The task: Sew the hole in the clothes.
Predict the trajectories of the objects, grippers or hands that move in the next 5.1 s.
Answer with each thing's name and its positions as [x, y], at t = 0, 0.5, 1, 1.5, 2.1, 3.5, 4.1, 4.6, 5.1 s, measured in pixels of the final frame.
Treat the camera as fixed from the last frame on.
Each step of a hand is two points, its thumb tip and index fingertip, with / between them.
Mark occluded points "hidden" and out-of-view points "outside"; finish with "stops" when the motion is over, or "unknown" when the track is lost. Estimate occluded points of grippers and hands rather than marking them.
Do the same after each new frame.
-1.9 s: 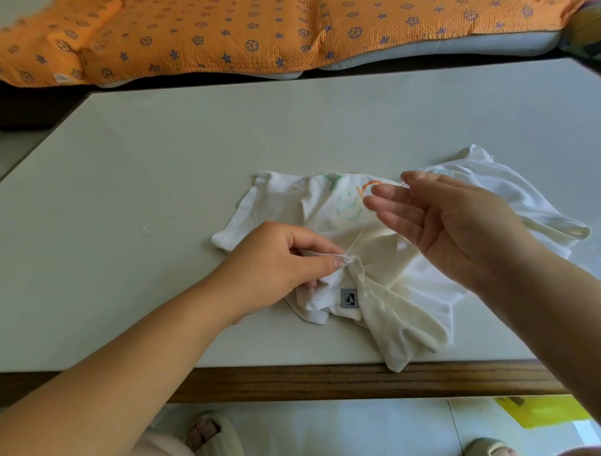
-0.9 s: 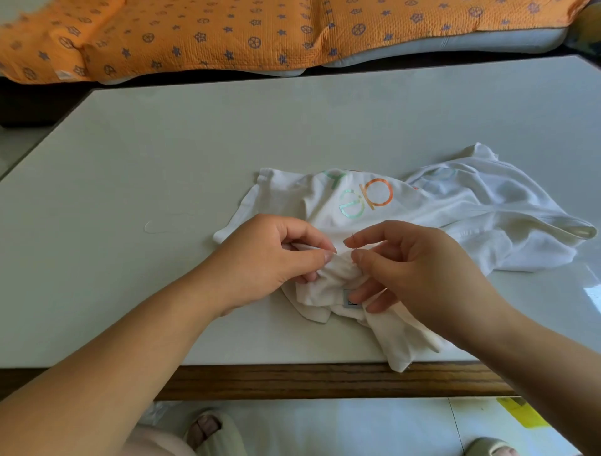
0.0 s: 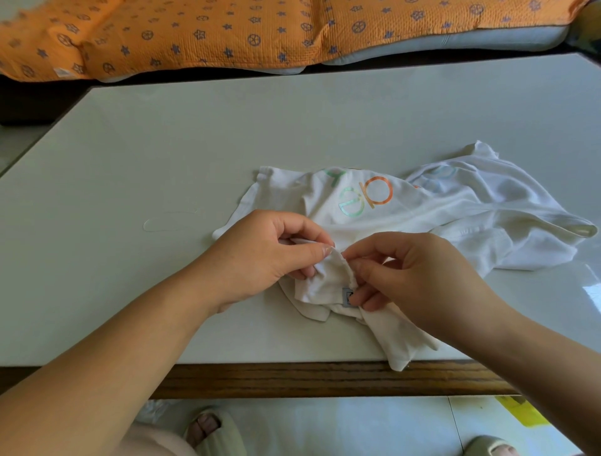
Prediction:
white printed shirt: [399, 226] [398, 226] [400, 226] [399, 224] [410, 209] [400, 224] [400, 228] [400, 229] [404, 221]
sewing needle with thread: [343, 255] [340, 256] [341, 255] [337, 252] [343, 240] [340, 244] [330, 252] [331, 252] [341, 243]
left hand: [326, 252]/[333, 249] [326, 250]/[332, 248] [327, 251]/[333, 249] [332, 251]/[336, 251] [346, 257]/[348, 255] [326, 250]/[329, 248] [318, 243]/[322, 244] [321, 246]/[323, 246] [336, 255]/[343, 246]
right hand: [354, 262]/[341, 265] [351, 264]/[340, 267] [352, 263]/[341, 268] [341, 255]/[339, 263] [347, 240]/[348, 251] [340, 254]/[330, 264] [343, 264]/[328, 273] [344, 264]/[331, 273] [344, 251]/[348, 257]

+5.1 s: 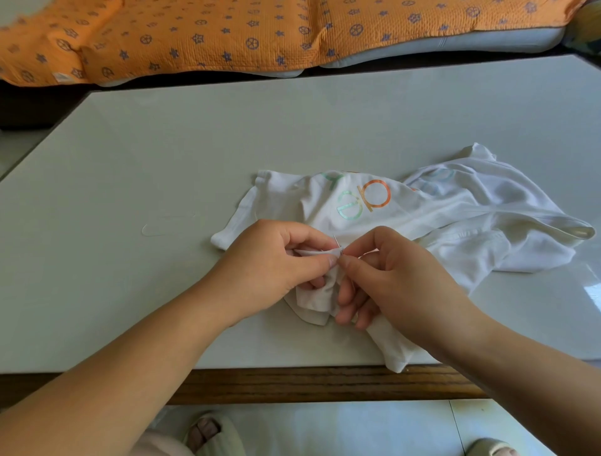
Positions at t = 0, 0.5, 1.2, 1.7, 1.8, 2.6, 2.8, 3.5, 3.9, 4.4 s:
white printed shirt: [402, 224] [411, 210] [400, 244] [400, 207] [398, 210] [397, 215] [402, 213] [389, 259] [398, 246] [406, 214]
sewing needle with thread: [339, 246] [359, 228] [451, 147] [342, 238] [340, 242] [337, 249] [339, 252] [390, 187] [439, 158] [331, 248]
left hand: [335, 258]/[341, 249] [337, 257]/[348, 252] [340, 257]/[346, 254] [321, 253]/[331, 249] [319, 253]/[329, 250] [323, 255]/[331, 252] [331, 259]/[335, 257] [332, 251]/[338, 249] [316, 243]/[320, 244] [323, 237]/[325, 242]
right hand: [343, 254]/[347, 261] [352, 236]/[350, 245] [434, 161]/[431, 161] [359, 242]/[341, 245] [358, 245]/[341, 248] [350, 253]/[339, 257] [342, 259]/[341, 257] [391, 186]/[391, 190] [440, 159]/[448, 162] [334, 253]/[335, 260]

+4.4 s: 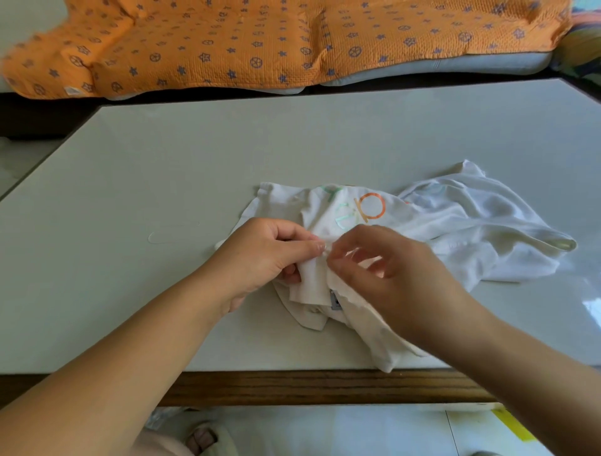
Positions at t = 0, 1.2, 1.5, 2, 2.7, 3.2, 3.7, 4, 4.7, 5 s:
white printed shirt: [399, 226] [397, 243] [393, 237] [359, 257] [404, 220] stops
sewing needle with thread: [329, 256] [341, 274] [354, 275] [369, 238] [316, 257] [322, 255] [328, 248] [339, 225] [315, 252] [325, 230]
left hand: [322, 246]/[324, 250] [328, 268]/[330, 263] [325, 266]/[329, 265] [319, 227]/[332, 234] [307, 252]/[316, 266] [307, 250]/[312, 263] [308, 248]/[314, 264] [306, 236]/[313, 246] [304, 240]/[308, 250] [307, 248]/[315, 254]
right hand: [332, 261]/[332, 266] [350, 281]/[349, 282] [366, 261]/[367, 266] [373, 245]/[372, 250] [329, 259]/[318, 261] [334, 258]/[326, 262] [337, 248]/[330, 250] [337, 233]/[335, 242] [329, 247]/[317, 248] [332, 239]/[326, 236]

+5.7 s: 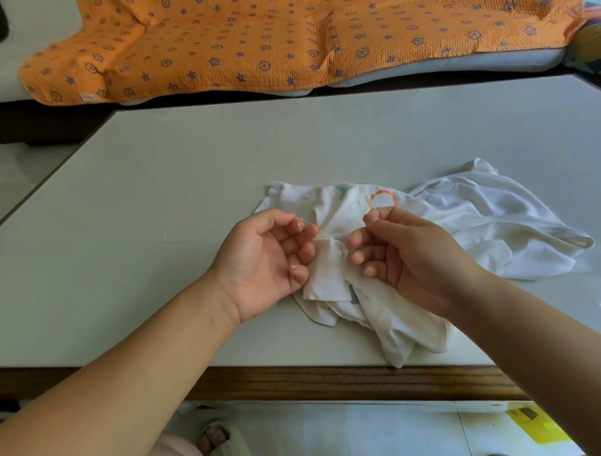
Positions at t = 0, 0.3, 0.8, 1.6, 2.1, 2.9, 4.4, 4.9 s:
white printed shirt: [423, 214] [423, 214] [423, 214] [351, 242] [395, 252] [414, 214] [342, 263] [347, 276]
sewing needle with thread: [367, 212] [373, 219] [367, 224] [373, 220] [419, 200] [354, 234] [346, 214] [354, 219]
left hand: [303, 225]/[302, 229] [322, 245]/[314, 242] [315, 243]/[310, 240] [329, 250]/[333, 251] [316, 250]/[323, 250] [305, 223]/[316, 229] [305, 245]/[313, 253] [310, 246]/[324, 241]
right hand: [366, 216]/[366, 220] [371, 219]/[372, 226] [370, 223]/[370, 226] [375, 217]/[375, 224] [422, 203]/[423, 204] [351, 242]/[355, 244] [347, 216]/[348, 218] [353, 219]/[352, 221]

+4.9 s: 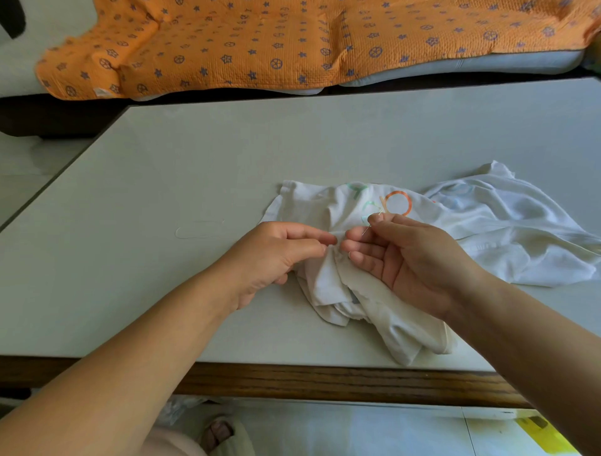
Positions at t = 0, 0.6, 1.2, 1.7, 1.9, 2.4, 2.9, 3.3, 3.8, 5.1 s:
white printed shirt: [362, 277] [362, 260] [412, 254] [414, 253] [413, 254] [420, 258] [386, 251] [434, 230] [432, 238] [436, 219]
sewing needle with thread: [370, 220] [383, 216] [447, 190] [455, 168] [458, 161] [478, 159] [391, 230] [328, 242] [327, 236] [377, 220]
left hand: [324, 246]/[338, 241] [321, 251]/[332, 251] [326, 256]/[333, 258] [346, 256]/[347, 249] [354, 253]/[356, 249] [365, 232]/[361, 246] [334, 241]/[346, 255] [315, 245]/[330, 258] [318, 256]/[318, 262] [342, 243]/[355, 240]
right hand: [368, 219]/[368, 221] [382, 215]/[383, 215] [444, 189]/[456, 191] [452, 170]/[461, 169] [455, 164]/[465, 163] [472, 162]/[482, 162] [392, 228]/[389, 232] [332, 242]/[320, 246] [332, 239]/[327, 248] [378, 215]/[387, 215]

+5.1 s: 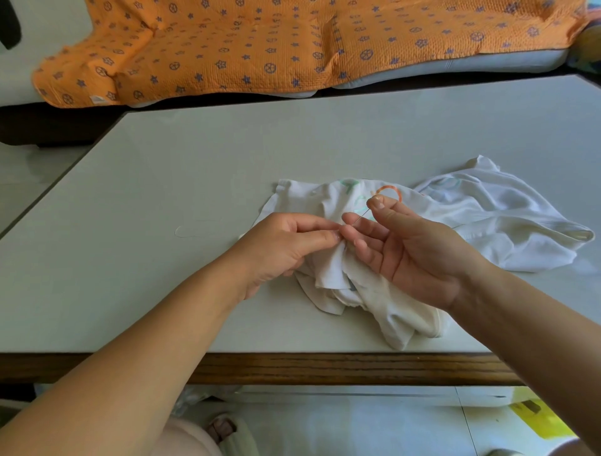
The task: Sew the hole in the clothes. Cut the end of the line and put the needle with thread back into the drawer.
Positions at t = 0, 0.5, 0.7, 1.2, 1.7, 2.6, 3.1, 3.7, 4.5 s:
white printed shirt: [423, 209] [367, 264] [369, 264] [371, 269] [404, 247] [402, 253] [424, 237] [410, 258] [406, 264]
sewing needle with thread: [367, 212] [376, 216] [375, 212] [380, 204] [449, 158] [421, 197] hidden hidden hidden
white table drawer: [364, 395] [364, 395] [364, 395] [364, 395] [364, 395] [364, 395] [364, 395] [358, 393] outside
left hand: [335, 235]/[347, 232] [328, 236]/[334, 241] [332, 238]/[340, 242] [338, 245]/[341, 244] [326, 250]/[333, 252] [338, 231]/[342, 235] [330, 264]/[332, 266] [331, 270]/[334, 272] [325, 276]/[331, 275]
right hand: [368, 207]/[376, 207] [377, 206]/[381, 204] [376, 216]/[371, 205] [377, 205]/[380, 201] [444, 159]/[450, 154] [431, 196]/[415, 193] [345, 298]/[324, 315] [369, 408]/[352, 395] [356, 425]/[336, 422]

